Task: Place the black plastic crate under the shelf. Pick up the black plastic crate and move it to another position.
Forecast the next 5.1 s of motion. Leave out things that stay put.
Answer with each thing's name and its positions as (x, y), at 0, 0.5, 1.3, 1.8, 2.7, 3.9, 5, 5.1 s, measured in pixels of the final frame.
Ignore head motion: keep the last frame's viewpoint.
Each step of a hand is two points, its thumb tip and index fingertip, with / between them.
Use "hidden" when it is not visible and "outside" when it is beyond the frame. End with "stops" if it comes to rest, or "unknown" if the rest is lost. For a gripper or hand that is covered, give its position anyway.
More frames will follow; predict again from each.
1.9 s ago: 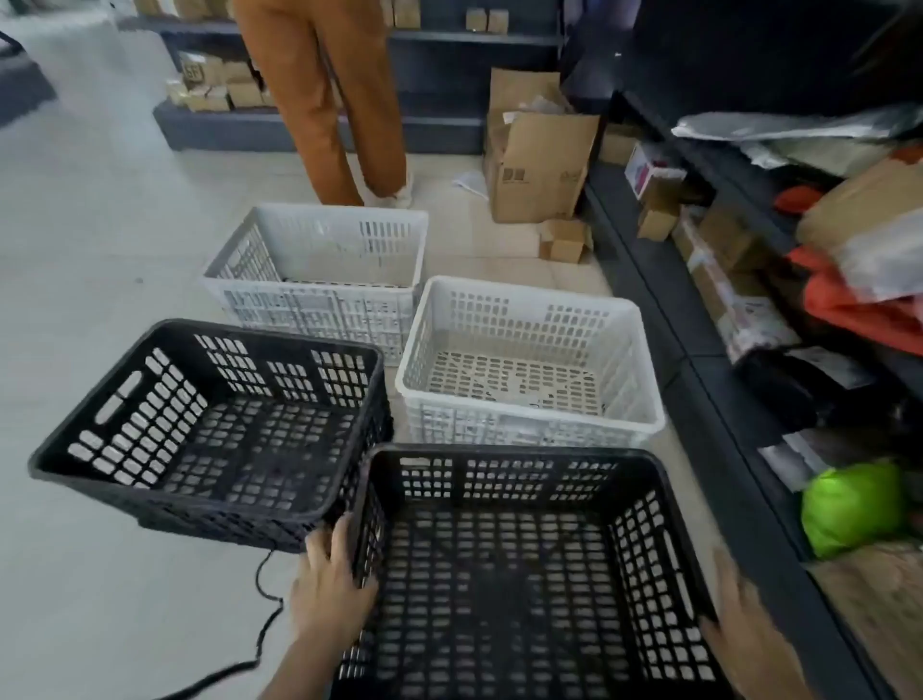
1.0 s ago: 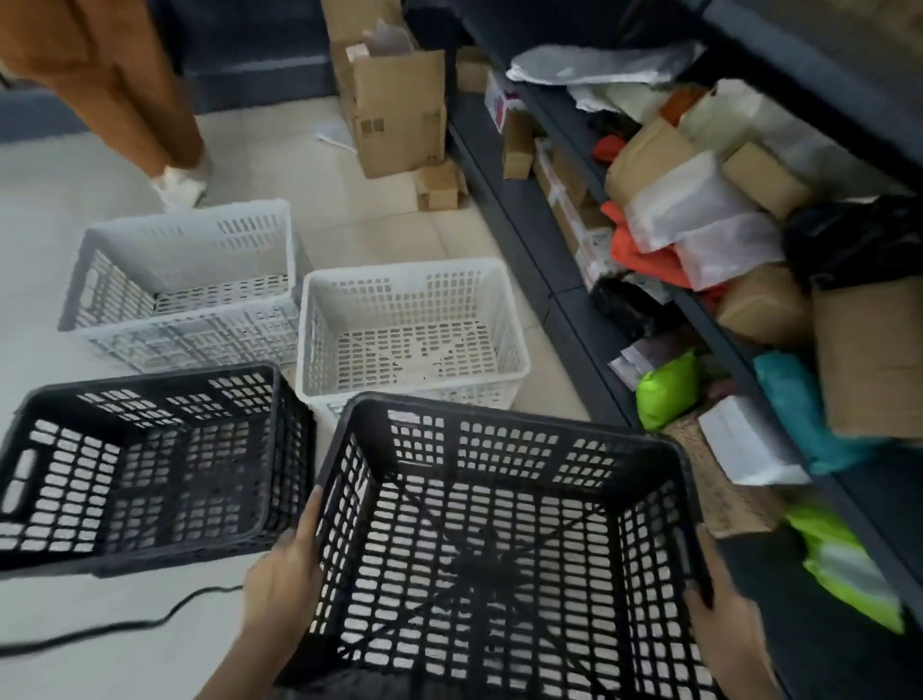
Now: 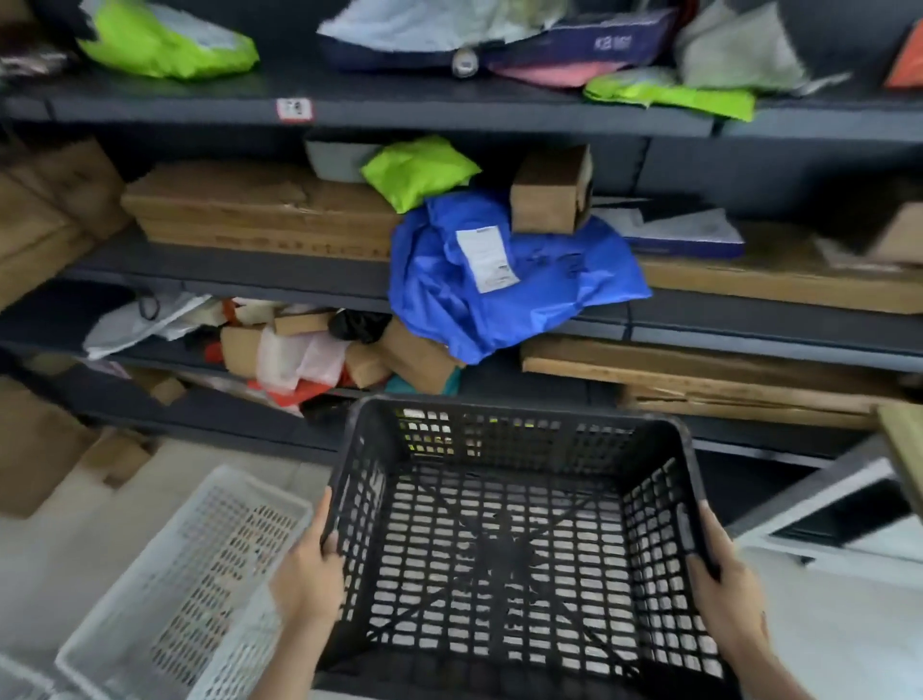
black plastic crate with fine mesh: (508, 548) (561, 571) (533, 584) (471, 525) stops
left hand: (329, 542)/(321, 496) (434, 541)/(428, 504) (443, 557)/(443, 527) (463, 517)/(460, 495) (383, 363)/(366, 308) unknown
right hand: (694, 552)/(694, 492) (748, 584)/(746, 521) (638, 582)/(634, 552) (636, 556)/(635, 524) (532, 299)/(519, 292) unknown

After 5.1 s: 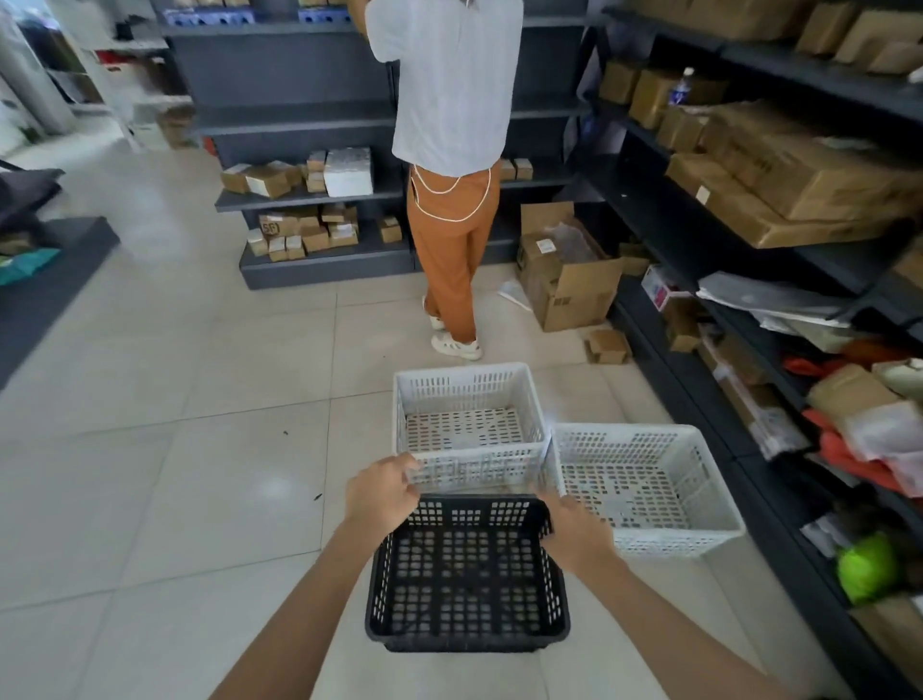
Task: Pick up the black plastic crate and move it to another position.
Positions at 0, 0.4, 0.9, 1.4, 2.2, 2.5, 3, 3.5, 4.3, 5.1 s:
black plastic crate with wide holes: (467, 574) (467, 574) (465, 573) (453, 588) (515, 541) (741, 688) outside outside outside outside
left hand: (410, 482)/(418, 464) (382, 525)/(385, 509) (396, 576)/(372, 538) (359, 591)/(353, 556) (340, 496)/(348, 435) (507, 551)/(506, 477) outside outside outside outside
right hand: (552, 531)/(536, 484) (543, 571)/(534, 540) (550, 583)/(566, 553) (548, 582)/(547, 544) (721, 567)/(732, 504) outside outside unknown

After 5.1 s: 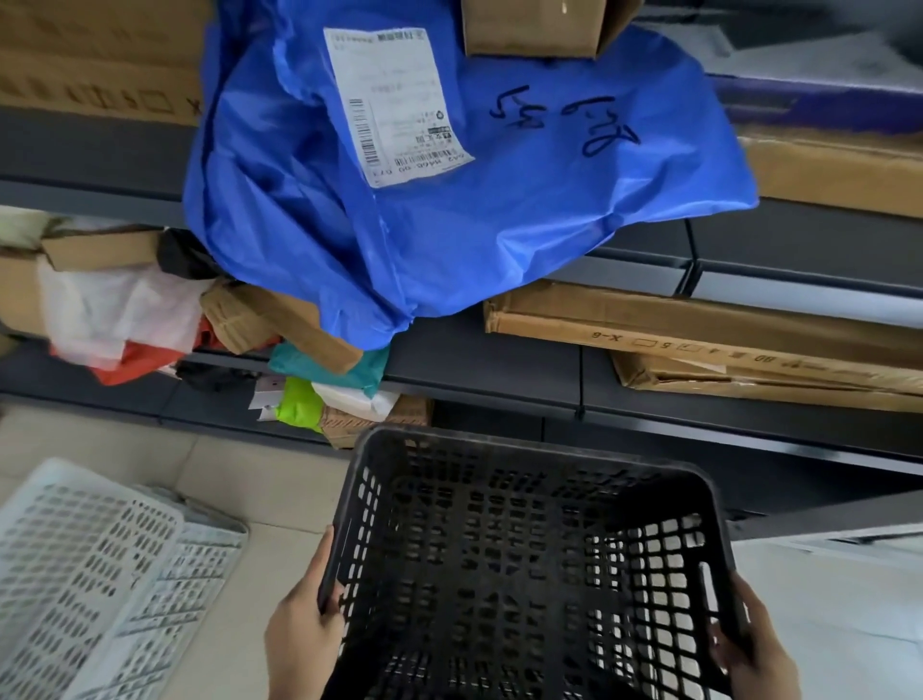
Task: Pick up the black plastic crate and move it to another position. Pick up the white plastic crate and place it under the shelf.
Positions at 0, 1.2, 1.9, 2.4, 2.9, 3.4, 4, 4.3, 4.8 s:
black plastic crate with wide holes: (526, 577) (411, 514) stops
white plastic crate with fine mesh: (101, 585) (101, 585) (101, 585) (101, 585) (101, 585) (101, 585) (101, 585) (101, 585) (94, 606)
right hand: (715, 634)/(729, 574) (727, 676)/(714, 597) unknown

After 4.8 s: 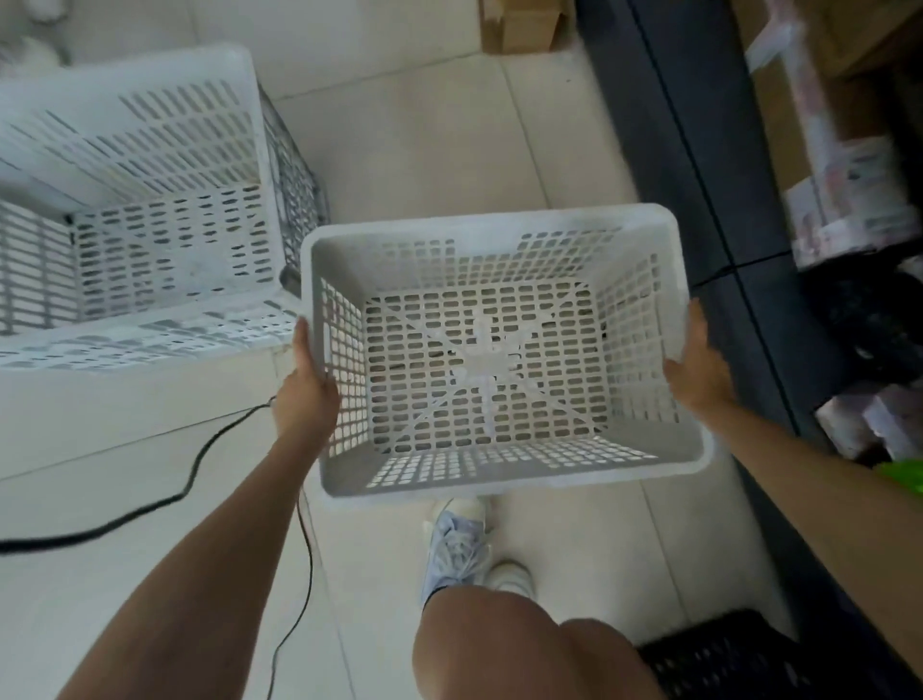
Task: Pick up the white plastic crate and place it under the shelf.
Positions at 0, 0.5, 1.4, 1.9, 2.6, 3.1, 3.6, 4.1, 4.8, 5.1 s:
white plastic crate with fine mesh: (498, 354) (533, 369) hidden hidden hidden hidden hidden hidden hidden hidden
left hand: (329, 377)/(294, 321) (288, 340)/(268, 254) unknown
right hand: (667, 353)/(701, 296) (823, 406)/(852, 315) unknown

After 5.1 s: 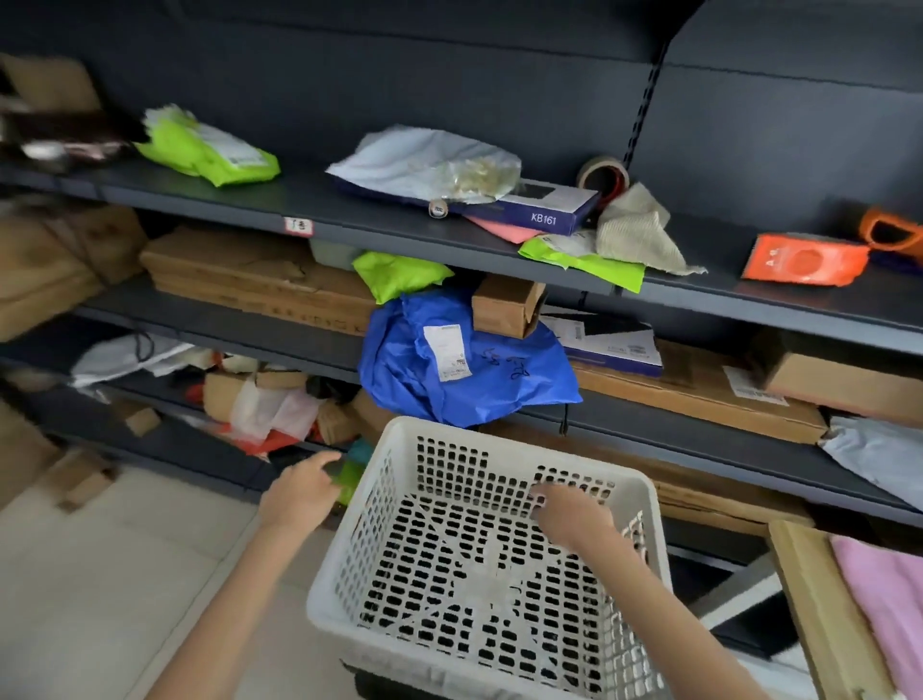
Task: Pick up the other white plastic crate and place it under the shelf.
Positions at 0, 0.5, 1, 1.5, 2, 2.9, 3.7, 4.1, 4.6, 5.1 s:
left hand: (334, 484)/(341, 453) outside unknown
right hand: (536, 510)/(525, 490) (44, 509)/(59, 488) outside outside outside outside outside outside outside outside

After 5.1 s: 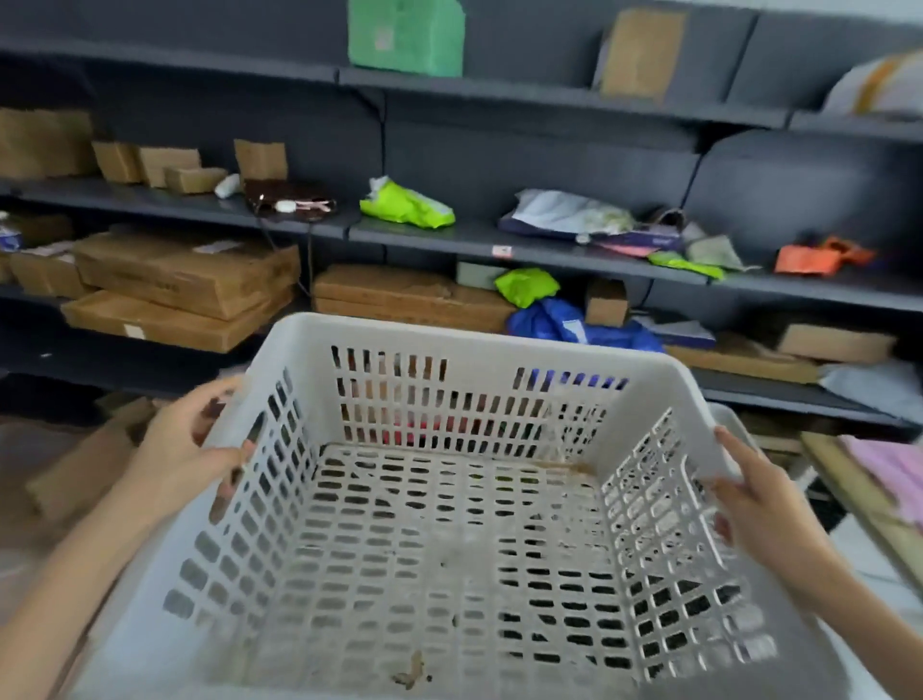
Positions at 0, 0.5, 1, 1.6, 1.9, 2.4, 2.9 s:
white plastic crate with long slots: (469, 527) (656, 399) (710, 391) (678, 386) stops
left hand: (249, 453)/(257, 382) (521, 336)/(521, 290) (603, 340)/(591, 301) (589, 336)/(580, 306) stops
right hand: (717, 484)/(716, 422) (884, 390)/(881, 351) (872, 354)/(864, 325) (817, 357)/(807, 338) (814, 357)/(808, 334) stops

